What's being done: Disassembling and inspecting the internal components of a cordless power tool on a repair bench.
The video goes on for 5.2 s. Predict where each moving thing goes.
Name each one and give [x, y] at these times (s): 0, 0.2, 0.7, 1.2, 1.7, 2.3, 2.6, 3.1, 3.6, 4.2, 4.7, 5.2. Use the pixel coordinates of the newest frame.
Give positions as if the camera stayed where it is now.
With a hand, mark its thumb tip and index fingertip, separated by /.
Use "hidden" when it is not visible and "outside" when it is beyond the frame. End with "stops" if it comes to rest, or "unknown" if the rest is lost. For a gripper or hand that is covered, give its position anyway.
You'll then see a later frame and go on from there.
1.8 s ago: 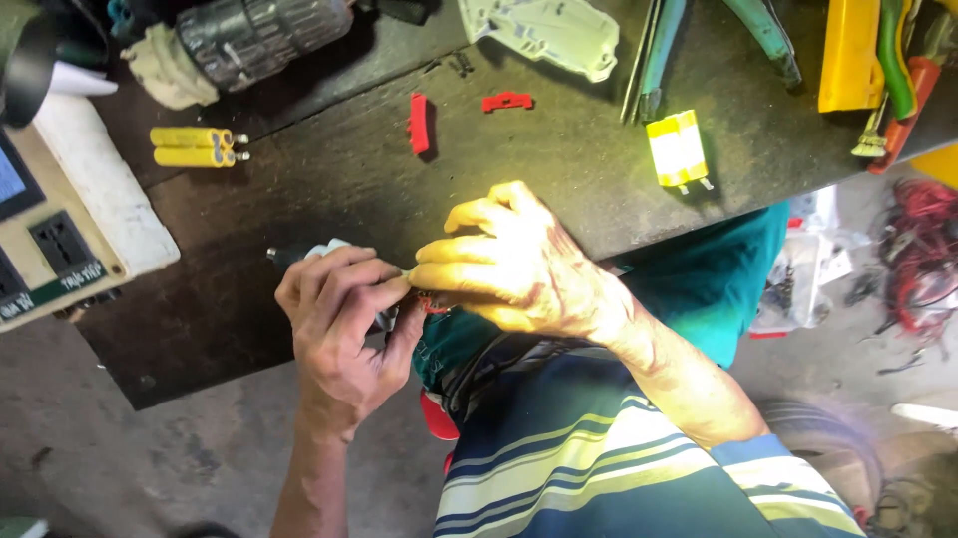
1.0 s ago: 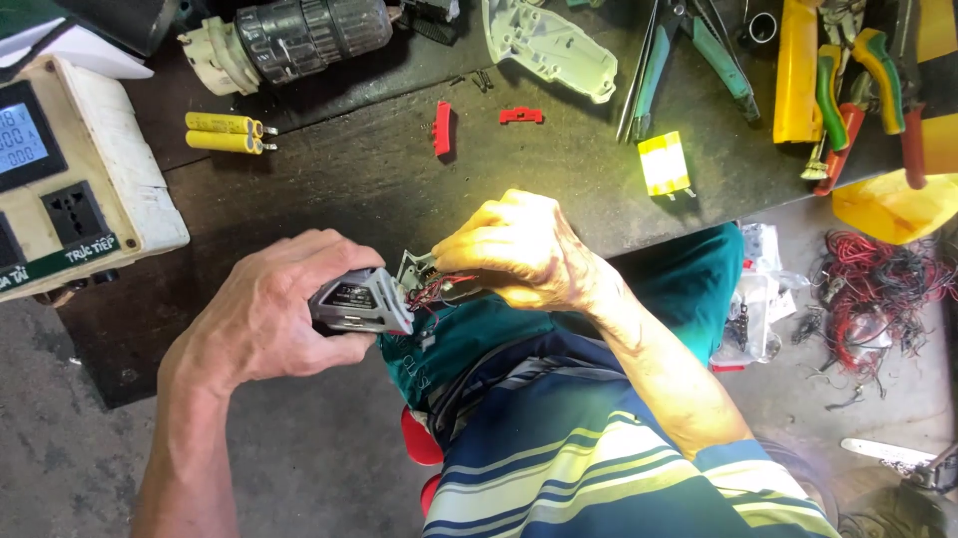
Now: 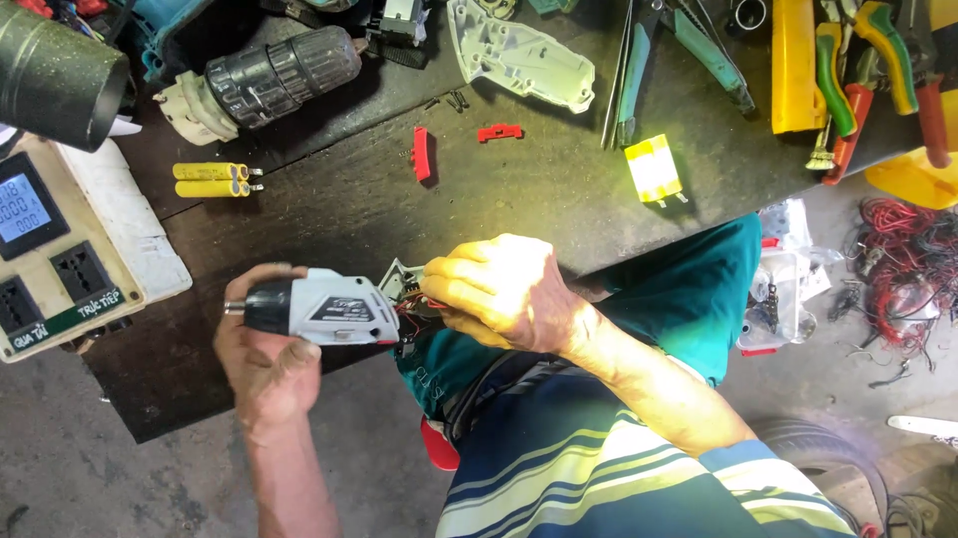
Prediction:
partly disassembled white cordless screwdriver: [367, 309] [373, 300] [372, 298] [511, 403] [609, 354] [664, 365] [668, 362] [689, 362] [705, 362] [704, 367] [693, 366] [680, 359]
left hand: [334, 341]/[288, 267] [313, 321]/[296, 247] [367, 321]/[281, 249] [433, 366]/[475, 350] [581, 313]/[631, 326] [681, 316]/[692, 349] [692, 321]/[693, 340] [729, 329]/[716, 335] [757, 305]/[748, 339] [702, 304]/[711, 329] [670, 378]/[674, 352] [655, 372]/[662, 347]
right hand: [439, 312]/[421, 289] [440, 311]/[422, 287] [436, 309]/[422, 291] [556, 399]/[557, 383] [640, 387]/[650, 378] [675, 401]/[685, 368] [681, 397]/[688, 372] [694, 383]/[708, 365] [705, 390]/[711, 364] [704, 395]/[713, 372] [691, 390]/[704, 370] [682, 384]/[697, 367]

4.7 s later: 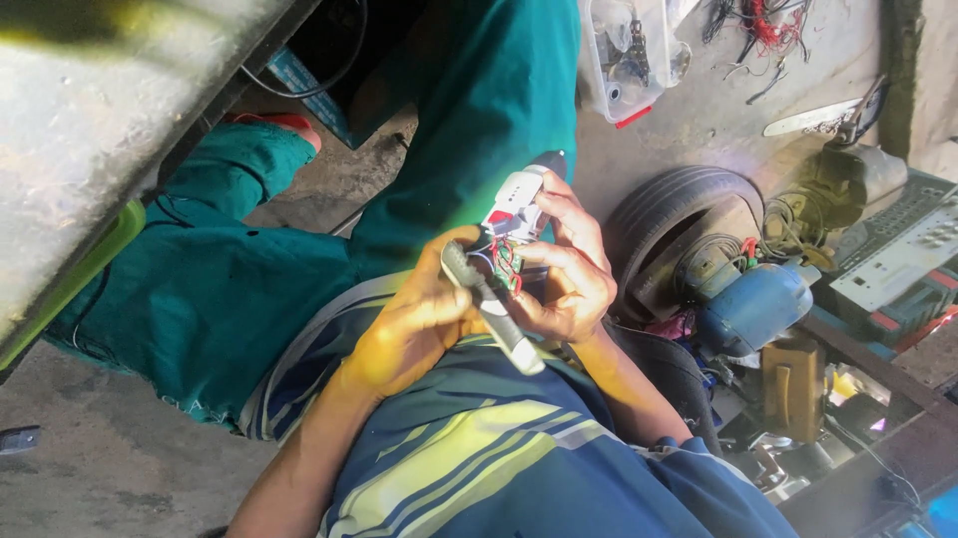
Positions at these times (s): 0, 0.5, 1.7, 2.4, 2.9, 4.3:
partly disassembled white cordless screwdriver: [501, 251] [486, 240] [473, 228] stops
left hand: [466, 293]/[478, 230] [450, 284]/[470, 219] [443, 233]/[459, 194] [441, 242]/[461, 202] [443, 242]/[470, 199] [442, 248]/[467, 211]
right hand: [502, 294]/[518, 250] [492, 286]/[511, 246] [472, 275]/[489, 231] [479, 277]/[491, 231] [483, 272]/[500, 228] [483, 272]/[499, 228]

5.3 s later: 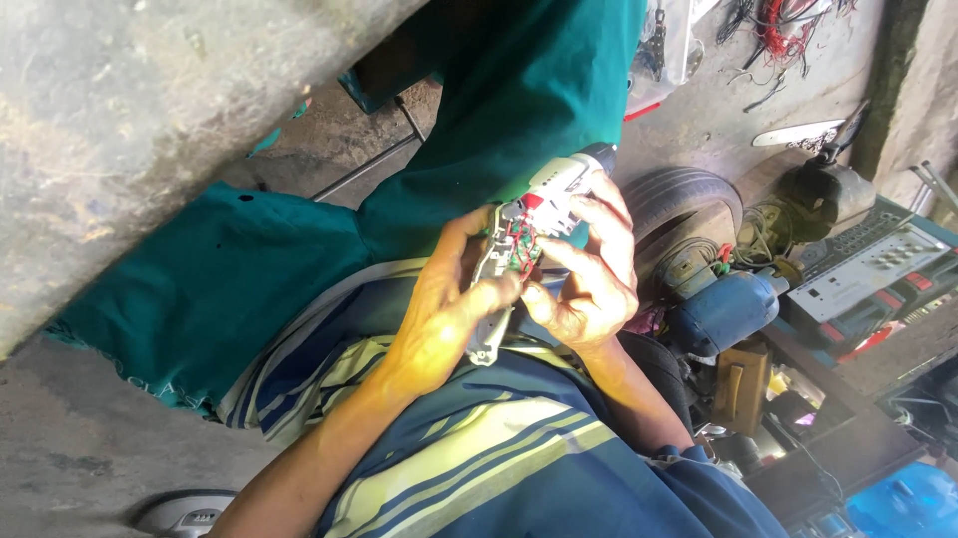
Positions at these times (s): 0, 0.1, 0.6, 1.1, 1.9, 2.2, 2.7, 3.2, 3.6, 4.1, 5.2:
partly disassembled white cordless screwdriver: [521, 232] [523, 231] [524, 230] [523, 235] [524, 236] [527, 236] [516, 235] [516, 241] [514, 245] [529, 258] [509, 265]
left hand: [521, 269]/[504, 206] [525, 296]/[492, 201] [526, 280]/[497, 188] [503, 284]/[488, 190] [487, 267]/[482, 243] [496, 276]/[486, 256] [466, 254]/[468, 249] [465, 260]/[458, 268] [470, 279]/[458, 278] [506, 293]/[484, 291] [497, 307]/[472, 237]
right hand: [514, 288]/[541, 242] [510, 291]/[537, 246] [552, 262]/[606, 193] [547, 245]/[558, 186] [554, 264]/[558, 192] [558, 261]/[563, 195] [548, 258]/[560, 194] [542, 258]/[548, 189] [543, 275]/[543, 194] [531, 297]/[544, 223] [515, 280]/[528, 233]

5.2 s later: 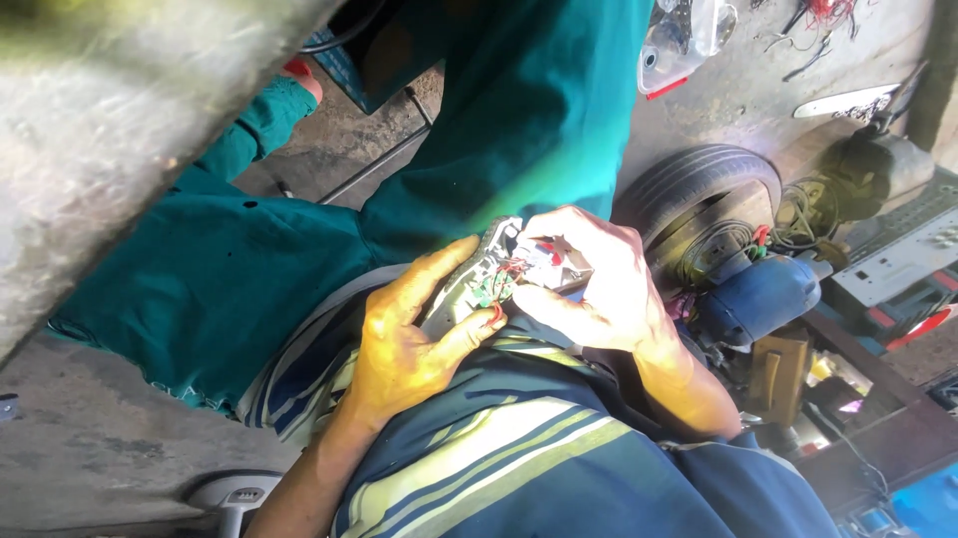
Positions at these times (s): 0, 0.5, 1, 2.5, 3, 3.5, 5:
left hand: [497, 317]/[470, 245] [491, 316]/[474, 247] [497, 322]/[478, 252] [483, 306]/[480, 241] [486, 312]/[478, 242] [491, 313]/[484, 244] [488, 309]/[480, 264]
right hand: [516, 288]/[529, 239] [515, 289]/[528, 243] [520, 299]/[534, 247] [496, 289]/[518, 250] [499, 293]/[519, 251] [507, 297]/[520, 252] [499, 297]/[514, 240]

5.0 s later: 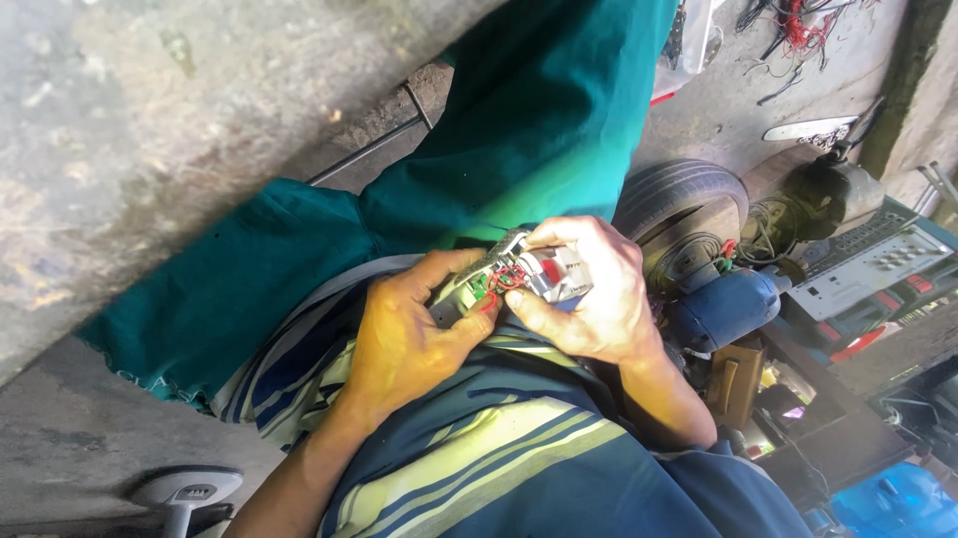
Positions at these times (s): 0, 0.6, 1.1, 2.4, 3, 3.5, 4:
partly disassembled white cordless screwdriver: [506, 275] [488, 257] [490, 259] [507, 257] [501, 252] [520, 237] [516, 246]
left hand: [499, 308]/[493, 261] [478, 270]/[492, 266] [480, 275]/[495, 263] [478, 322]/[490, 227] [462, 304]/[499, 206] [476, 296]/[482, 170] [479, 299]/[470, 184]
right hand: [511, 297]/[532, 239] [511, 248]/[511, 220] [512, 262]/[507, 224] [528, 283]/[522, 202] [550, 272]/[517, 202] [538, 248]/[549, 181] [536, 263]/[553, 177]

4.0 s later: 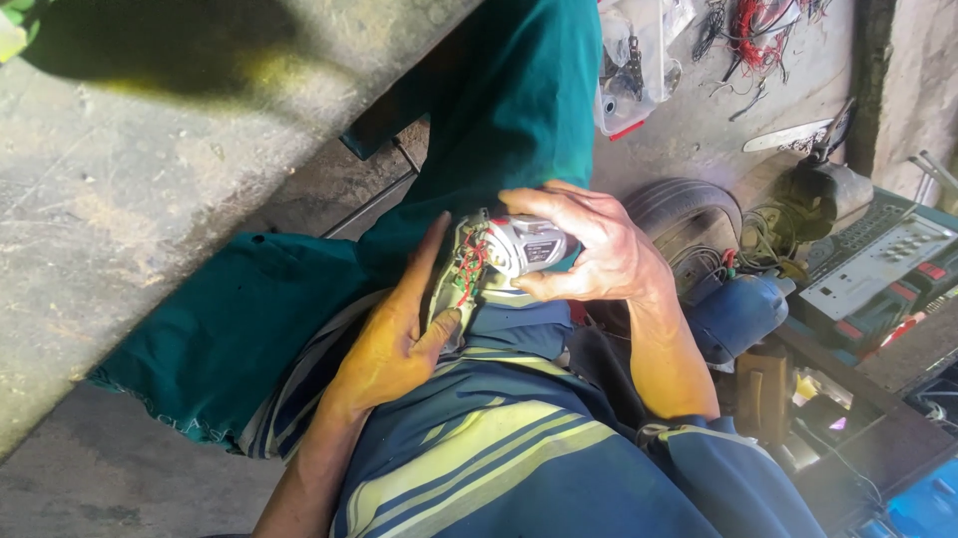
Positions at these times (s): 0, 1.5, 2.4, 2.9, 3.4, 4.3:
partly disassembled white cordless screwdriver: [486, 262] [469, 281] [459, 292] [463, 288] [462, 288] [464, 297]
left hand: [460, 311]/[441, 215] [458, 316]/[443, 251] [456, 325]/[450, 266] [448, 321]/[449, 263] [445, 324]/[444, 260] [451, 330]/[446, 263]
right hand: [507, 275]/[508, 201] [494, 310]/[486, 241] [465, 289]/[466, 249] [487, 322]/[478, 233] [480, 306]/[477, 249] [483, 329]/[490, 262]

